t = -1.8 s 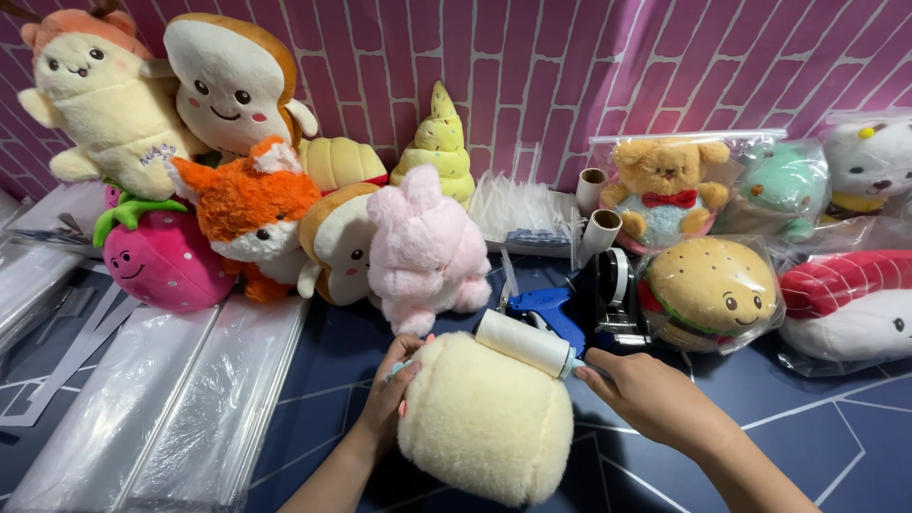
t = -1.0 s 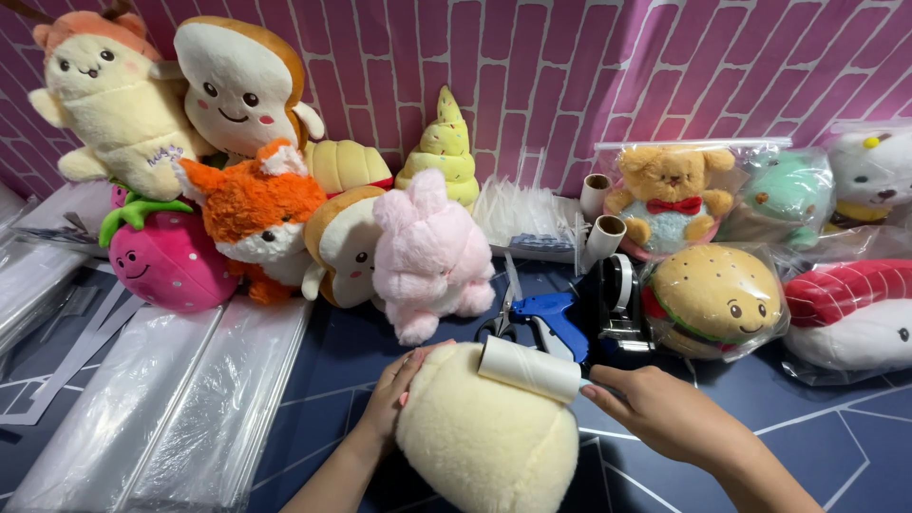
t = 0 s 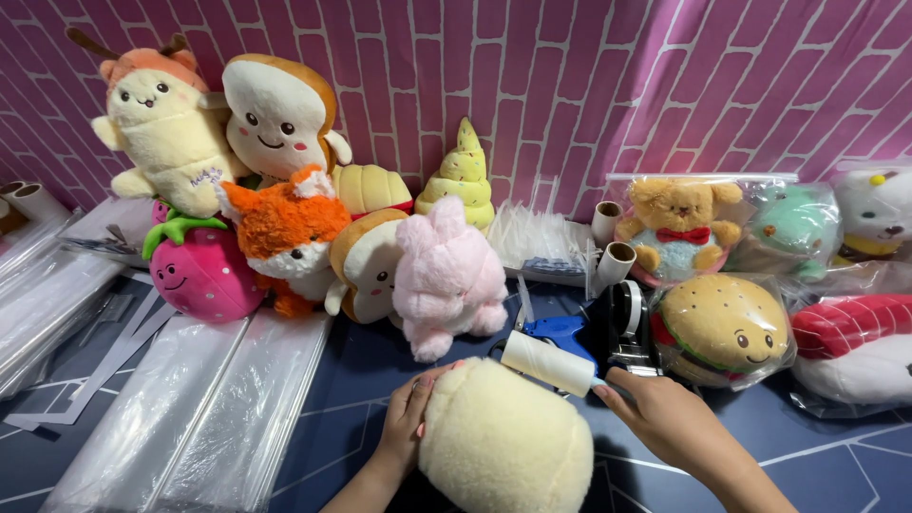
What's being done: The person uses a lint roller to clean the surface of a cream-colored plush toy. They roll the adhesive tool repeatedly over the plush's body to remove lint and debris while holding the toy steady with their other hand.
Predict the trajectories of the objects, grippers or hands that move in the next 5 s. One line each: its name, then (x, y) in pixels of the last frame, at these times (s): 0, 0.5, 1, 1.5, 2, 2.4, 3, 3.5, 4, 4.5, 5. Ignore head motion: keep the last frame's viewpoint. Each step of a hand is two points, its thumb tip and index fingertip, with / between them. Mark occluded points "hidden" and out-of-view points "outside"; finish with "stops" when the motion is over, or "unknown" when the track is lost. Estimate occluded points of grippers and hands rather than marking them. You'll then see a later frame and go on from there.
cream-colored plush toy: (504, 436) (497, 442) (520, 464) (519, 461) (480, 414) (487, 415) (487, 409) (491, 423) (487, 435) (518, 478) (480, 411)
lint roller with light blue handle: (557, 368) (532, 381) (560, 407) (534, 379) (551, 414) (551, 357) (538, 433) (532, 388) (575, 372) (532, 388) (550, 448)
left hand: (428, 376)/(457, 365) (420, 378)/(449, 373) (438, 396)/(468, 393) (435, 391)/(466, 389) (412, 383)/(419, 341) (432, 397)/(442, 359) (428, 380)/(449, 345) (432, 388)/(455, 365) (420, 377)/(454, 358) (446, 414)/(498, 412) (404, 376)/(439, 359)
right hand: (599, 392)/(618, 407) (571, 407)/(594, 419) (615, 430)/(617, 435) (575, 406)/(608, 417) (599, 431)/(614, 439) (585, 390)/(606, 405) (586, 442)/(582, 433) (580, 414)/(598, 415) (631, 372)/(644, 408) (582, 388)/(594, 414) (598, 455)/(587, 433)

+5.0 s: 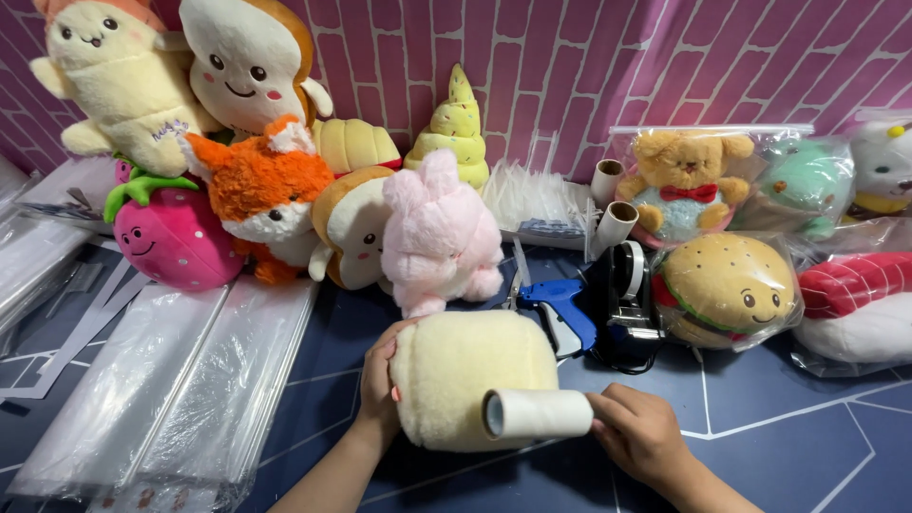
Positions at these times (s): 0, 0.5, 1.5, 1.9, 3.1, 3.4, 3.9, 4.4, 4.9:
cream-colored plush toy: (473, 378) (486, 419) (482, 414) (473, 396) (486, 412) (485, 419) (476, 390) (462, 380) (476, 410)
lint roller with light blue handle: (546, 413) (552, 344) (560, 338) (544, 389) (559, 352) (582, 327) (555, 356) (586, 334) (547, 351)
left hand: (393, 344)/(430, 326) (411, 361)/(453, 358) (407, 357)/(450, 349) (398, 351)/(439, 342) (406, 367)/(448, 352) (409, 365)/(446, 349) (398, 357)/(424, 345) (384, 346)/(408, 333) (400, 358)/(433, 349)
right hand: (595, 419)/(584, 398) (596, 378)/(596, 362) (603, 374)/(602, 360) (593, 401)/(588, 379) (601, 379)/(600, 374) (615, 373)/(619, 359) (598, 389)/(598, 373) (625, 380)/(639, 356) (594, 390)/(593, 377)

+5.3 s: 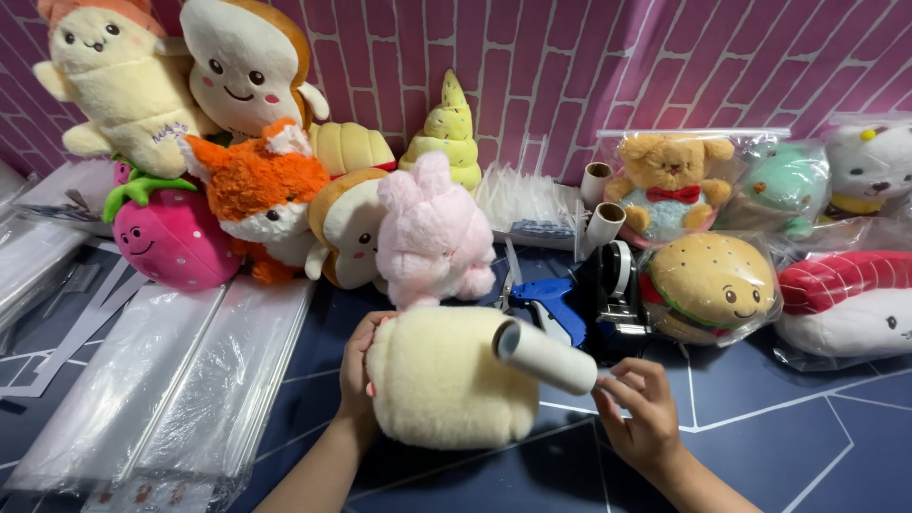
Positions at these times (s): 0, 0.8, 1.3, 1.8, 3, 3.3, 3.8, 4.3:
cream-colored plush toy: (453, 378) (458, 381) (475, 409) (471, 391) (486, 415) (468, 385) (488, 373) (490, 369)
lint roller with light blue handle: (553, 361) (568, 370) (569, 343) (545, 367) (593, 324) (557, 371) (599, 327) (568, 313)
left hand: (378, 333)/(402, 324) (381, 336)/(409, 329) (395, 353)/(432, 345) (397, 351)/(424, 349) (410, 335)/(450, 327) (395, 356)/(423, 304) (462, 425)/(436, 315) (451, 410)/(439, 314)
right hand: (601, 393)/(601, 376) (608, 397)/(606, 376) (605, 375)/(600, 371) (583, 390)/(582, 388) (628, 364)/(627, 344) (600, 389)/(599, 368) (633, 362)/(629, 351) (612, 346)/(621, 328)

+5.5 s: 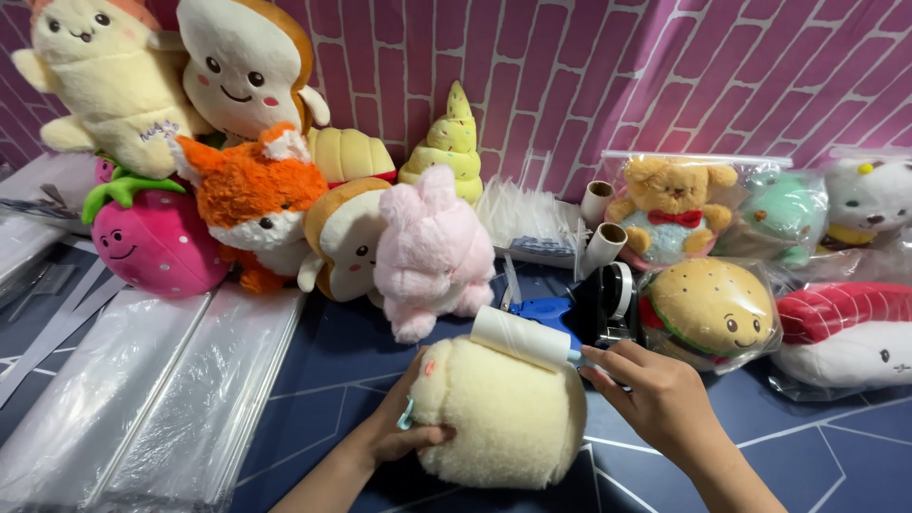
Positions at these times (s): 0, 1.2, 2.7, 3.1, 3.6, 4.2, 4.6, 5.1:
cream-colored plush toy: (496, 412) (474, 376) (491, 396) (492, 382) (490, 391) (480, 384) (462, 372) (453, 386)
lint roller with light blue handle: (532, 341) (567, 370) (546, 335) (493, 440) (539, 341) (541, 353) (554, 407) (551, 344)
left hand: (449, 431)/(456, 347) (425, 381)/(424, 328) (423, 354)/(442, 344) (415, 346)/(442, 340) (415, 347)/(439, 350) (405, 351)/(431, 338) (389, 345)/(409, 326) (389, 342)/(413, 330)
right hand: (590, 371)/(584, 352) (612, 382)/(611, 376) (589, 377)/(606, 374) (564, 466)/(557, 457) (597, 401)/(590, 378) (596, 412)/(591, 394) (608, 449)/(609, 430) (578, 407)/(583, 383)

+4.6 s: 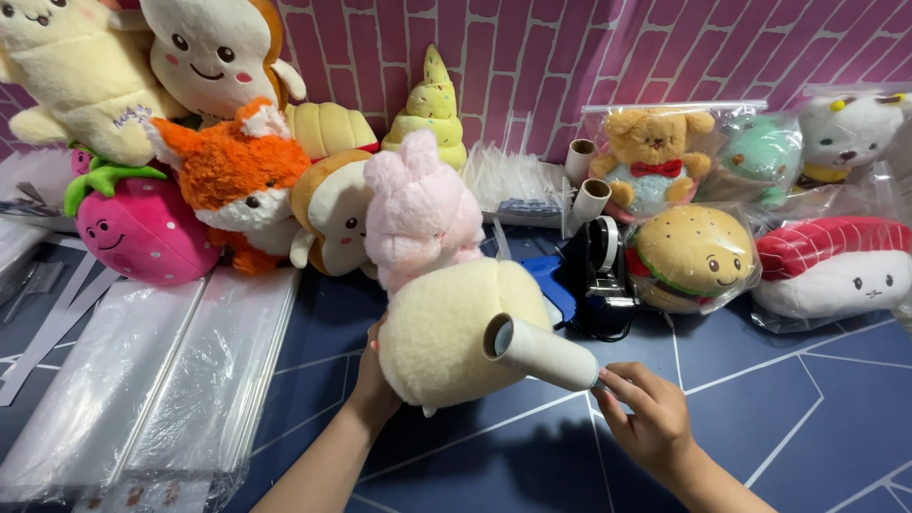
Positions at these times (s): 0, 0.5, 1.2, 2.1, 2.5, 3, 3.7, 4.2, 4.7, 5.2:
cream-colored plush toy: (460, 333) (453, 348) (468, 361) (443, 356) (443, 337) (450, 368) (454, 368) (457, 357) (434, 325) (460, 365)
lint roller with light blue handle: (550, 356) (544, 300) (555, 322) (544, 313) (522, 394) (556, 322) (560, 323) (561, 362) (563, 354) (560, 311)
left hand: (387, 312)/(405, 294) (387, 309)/(409, 298) (407, 350)/(430, 335) (385, 339)/(407, 319) (389, 330)/(413, 293) (378, 342)/(407, 326) (373, 336)/(398, 320) (367, 328)/(392, 311) (362, 318)/(387, 300) (399, 341)/(417, 330)
right hand: (603, 390)/(603, 372) (574, 357)/(577, 334) (576, 370)/(567, 370) (574, 356)/(574, 363) (560, 394)/(565, 390) (587, 355)/(583, 363) (585, 360)/(572, 360) (579, 387)/(560, 370) (588, 377)/(574, 361) (589, 347)/(581, 350)

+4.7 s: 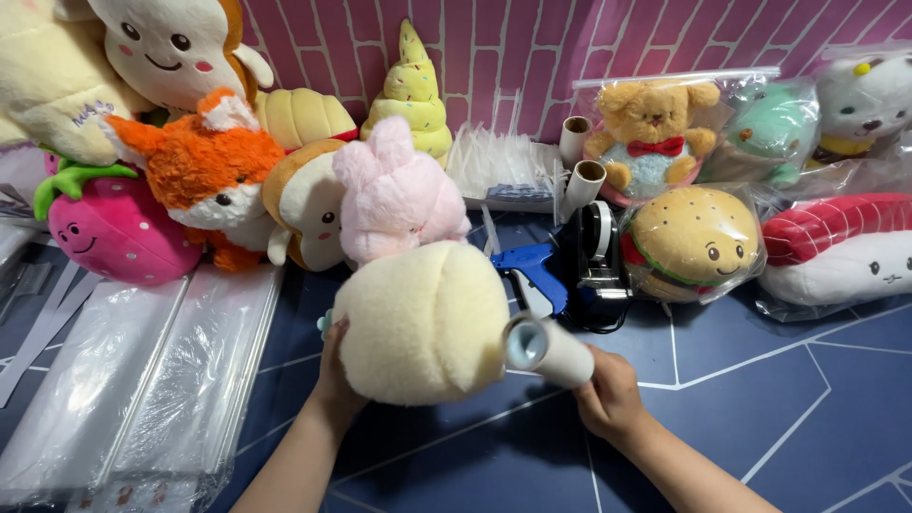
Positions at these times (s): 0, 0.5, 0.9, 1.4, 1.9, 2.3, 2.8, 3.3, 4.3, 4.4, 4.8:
cream-colored plush toy: (420, 323) (449, 364) (442, 352) (427, 329) (459, 384) (432, 328) (456, 341) (471, 336) (468, 348) stops
lint roller with light blue handle: (553, 353) (552, 306) (538, 332) (526, 360) (534, 314) (510, 369) (546, 292) (500, 391) (505, 336) (506, 305) (540, 265)
left hand: (343, 320)/(372, 298) (383, 342)/(405, 327) (390, 346)/(400, 304) (373, 329)/(361, 281) (404, 374)/(411, 309) (389, 337)/(374, 293) (423, 378)/(406, 314) (434, 380)/(411, 288) (433, 378)/(422, 293) (436, 381)/(424, 299) (432, 370)/(414, 294)
right hand: (578, 378)/(565, 360) (581, 344)/(574, 346) (568, 360)/(562, 354) (559, 379)/(568, 382) (563, 352)/(581, 368) (548, 381)/(566, 383) (577, 332)/(588, 346) (573, 406)/(570, 392) (572, 349)/(566, 335) (571, 331)/(570, 318) (597, 298)/(596, 278)

